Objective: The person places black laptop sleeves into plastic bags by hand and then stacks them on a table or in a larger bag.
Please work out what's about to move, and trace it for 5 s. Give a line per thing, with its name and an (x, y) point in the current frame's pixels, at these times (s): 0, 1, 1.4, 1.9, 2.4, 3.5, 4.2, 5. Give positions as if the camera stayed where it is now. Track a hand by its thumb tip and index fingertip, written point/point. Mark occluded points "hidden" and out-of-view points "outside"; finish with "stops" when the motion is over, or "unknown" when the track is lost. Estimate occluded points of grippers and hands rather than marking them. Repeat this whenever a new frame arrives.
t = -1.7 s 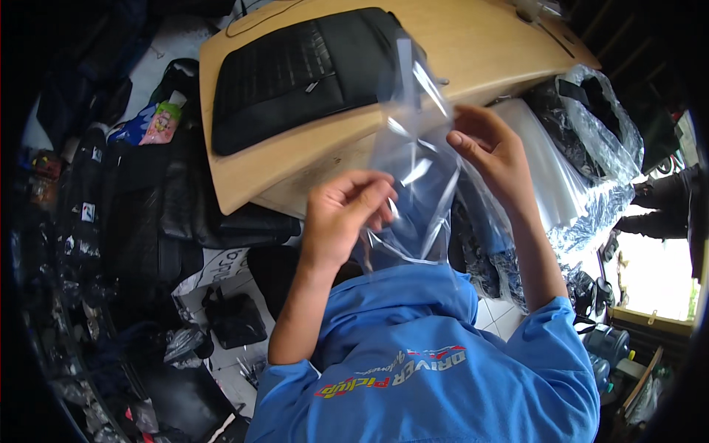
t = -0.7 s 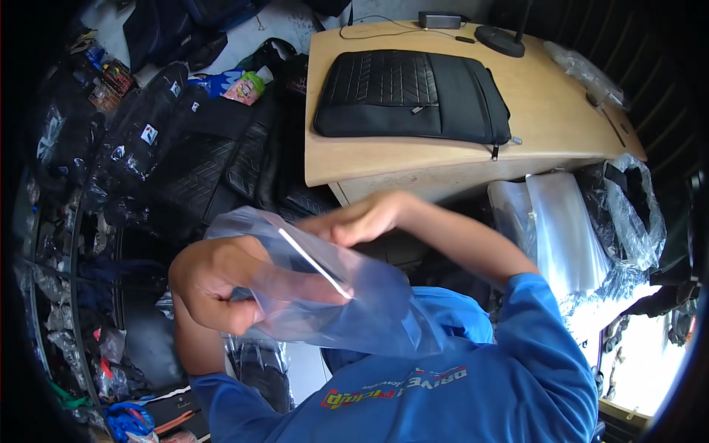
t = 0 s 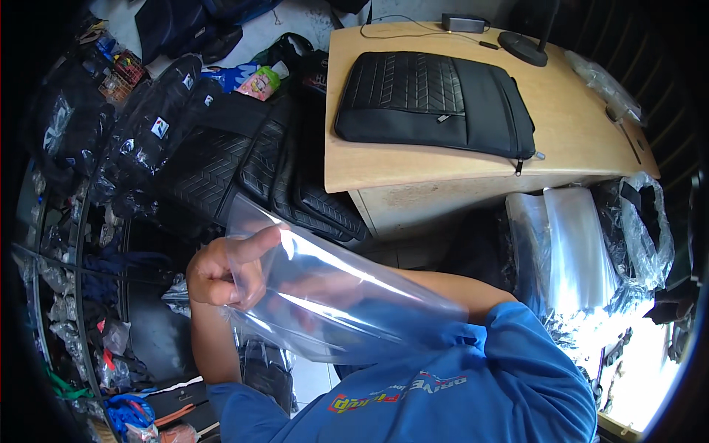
clear plastic bag: (338, 293) (403, 117) (417, 116) (410, 122) (404, 116) (380, 87) (410, 69) (468, 84)
black quilted laptop sleeve: (434, 103) (434, 103) (434, 103) (434, 103) (434, 103) (441, 106) (480, 129) (536, 191)
left hand: (230, 297)/(281, 226) (415, 5)/outside (462, 140)/(451, 129) (420, 109)/(414, 99) (427, 165)/(436, 134) (381, 80)/(384, 74) (448, 59)/(452, 50) (470, 109)/(472, 106)
right hand: (293, 286)/(277, 292) (479, 111)/(475, 127) (474, 109)/(462, 131) (459, 134)/(459, 142) (448, 131)/(460, 144) (516, 103)/(528, 117) (545, 140)/(538, 143) (595, 253)/(584, 242)

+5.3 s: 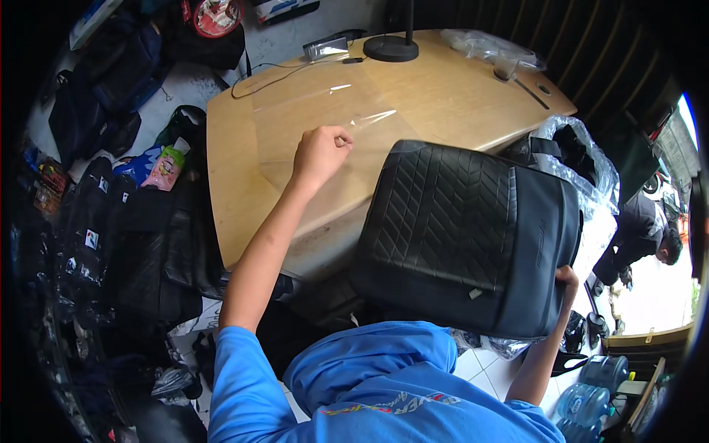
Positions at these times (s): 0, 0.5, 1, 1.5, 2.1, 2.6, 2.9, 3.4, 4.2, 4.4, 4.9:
black quilted laptop sleeve: (468, 235) (475, 269) (457, 240) (441, 230) (434, 230) (434, 225) (433, 226) (428, 225) (424, 217) (422, 219) (424, 223)
left hand: (349, 142)/(348, 138) (366, 166)/(359, 162) (376, 161)/(378, 150) (352, 180)/(354, 167) (316, 183)/(319, 172) (314, 193)/(314, 179) (312, 197)/(312, 185) (310, 200)/(307, 190) (306, 172)/(312, 173) (301, 169)/(304, 172) (324, 185)/(321, 187)
right hand: (558, 269)/(542, 256) (564, 286)/(551, 264) (543, 270)/(525, 255) (524, 274)/(512, 269) (513, 277)/(502, 273) (515, 271)/(501, 268) (514, 272)/(499, 268) (503, 274)/(488, 267) (492, 275)/(476, 268) stops

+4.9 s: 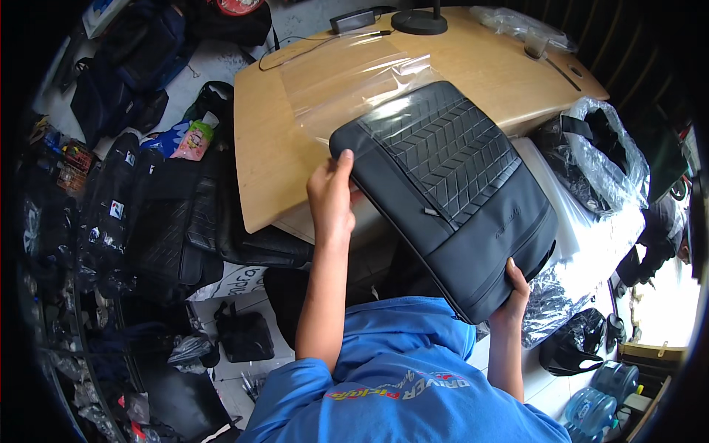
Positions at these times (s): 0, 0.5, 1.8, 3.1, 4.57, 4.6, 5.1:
clear plastic bag: (360, 94) (352, 98) (341, 113) (368, 104) (364, 117) (368, 115) (358, 132)
black quilted laptop sleeve: (449, 194) (455, 209) (455, 190) (460, 178) (442, 178) (445, 177) (449, 178)
left hand: (347, 150)/(344, 154) (346, 154)/(360, 159) (439, 56)/(425, 64) (356, 97)/(354, 90) (350, 136)/(314, 102) (373, 118)/(350, 88) (466, 82)/(448, 91)
right hand: (512, 259)/(498, 247) (528, 272)/(507, 258) (519, 261)/(520, 235) (530, 233)/(513, 222) (509, 217)/(504, 204) (509, 217)/(503, 204) (511, 212)/(505, 191)

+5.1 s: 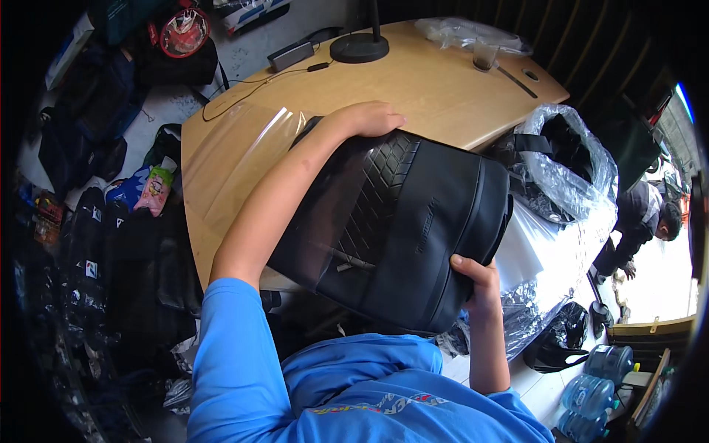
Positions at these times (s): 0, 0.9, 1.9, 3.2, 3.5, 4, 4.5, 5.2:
clear plastic bag: (299, 183) (321, 178) (310, 158) (301, 157) (297, 163) (291, 167) (295, 166) (281, 175)
black quilted laptop sleeve: (390, 227) (350, 205) (321, 175) (306, 163) (302, 164) (292, 171) (298, 166) (283, 169)
left hand: (407, 114)/(389, 124) (448, 118)/(430, 125) (254, 207)/(247, 198) (286, 231)/(284, 225) (296, 239)/(290, 233) (285, 233)/(277, 229) (270, 241)/(266, 230) (295, 261)/(292, 254)
right hand: (457, 256)/(452, 230) (405, 223)/(404, 211) (365, 214)/(360, 236) (361, 186)/(361, 194) (353, 183)/(355, 193) (341, 189)/(336, 195) (338, 189)/(331, 193) (328, 183)/(326, 190)

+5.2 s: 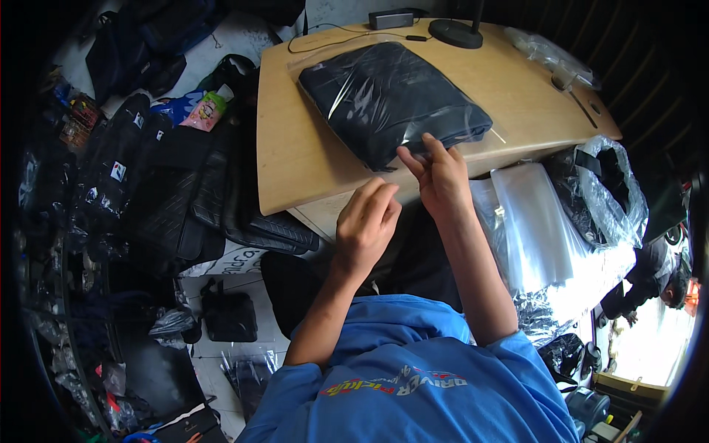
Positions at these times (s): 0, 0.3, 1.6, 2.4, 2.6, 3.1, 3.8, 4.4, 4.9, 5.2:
clear plastic bag: (393, 109) (387, 116) (394, 118) (400, 128) (397, 122) (388, 167) (163, 298) (244, 342) (224, 324) (225, 323)
black quilted laptop sleeve: (393, 105) (379, 109) (391, 94) (388, 104) (385, 103) (377, 135) (140, 274) (242, 340) (221, 323) (224, 322)
left hand: (384, 191)/(392, 180) (428, 176)/(424, 138) (384, 138)/(378, 132) (363, 182)/(357, 189) (357, 157)/(359, 173) (319, 168)/(344, 181) (161, 361)/(146, 342) (251, 372)/(254, 365) (242, 352)/(251, 355) (263, 345)/(263, 345)
right hand: (429, 132)/(423, 139) (409, 151)/(407, 149) (420, 136)/(410, 143) (500, 119)/(501, 117) (474, 122)/(486, 133) (493, 151)/(479, 142) (205, 173)/(174, 146) (241, 310)/(240, 306) (230, 301)/(228, 289) (274, 312)/(277, 310)

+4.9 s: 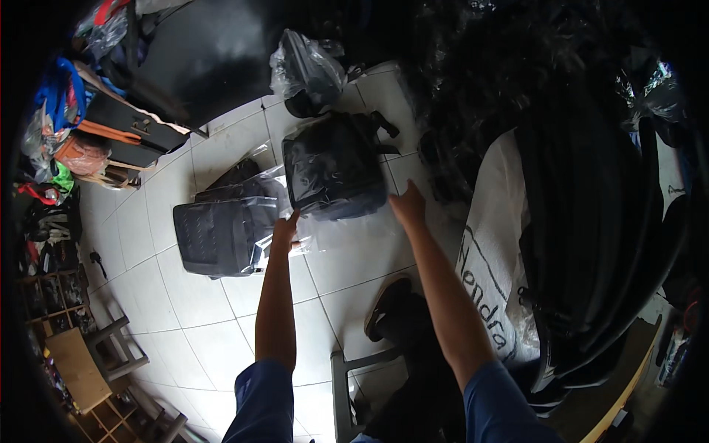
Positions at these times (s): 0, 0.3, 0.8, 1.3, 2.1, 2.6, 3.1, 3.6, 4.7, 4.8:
black quilted laptop sleeve: hidden hidden (578, 393) (580, 376) hidden outside hidden (590, 420) (590, 414) (590, 414)
black quilted laptop sleeve: hidden hidden (568, 383) (581, 361) (588, 360) outside outside outside (565, 397) (564, 403)
left hand: (292, 209)/(290, 218) (313, 244)/(310, 236) (509, 383)/(516, 374) (529, 364)/(529, 347) (530, 366)/(525, 358) (583, 412)/(576, 392) unknown
right hand: (379, 193)/(395, 181) (370, 265)/(372, 266) (463, 401)/(462, 398) (514, 375)/(547, 369) outside outside unknown

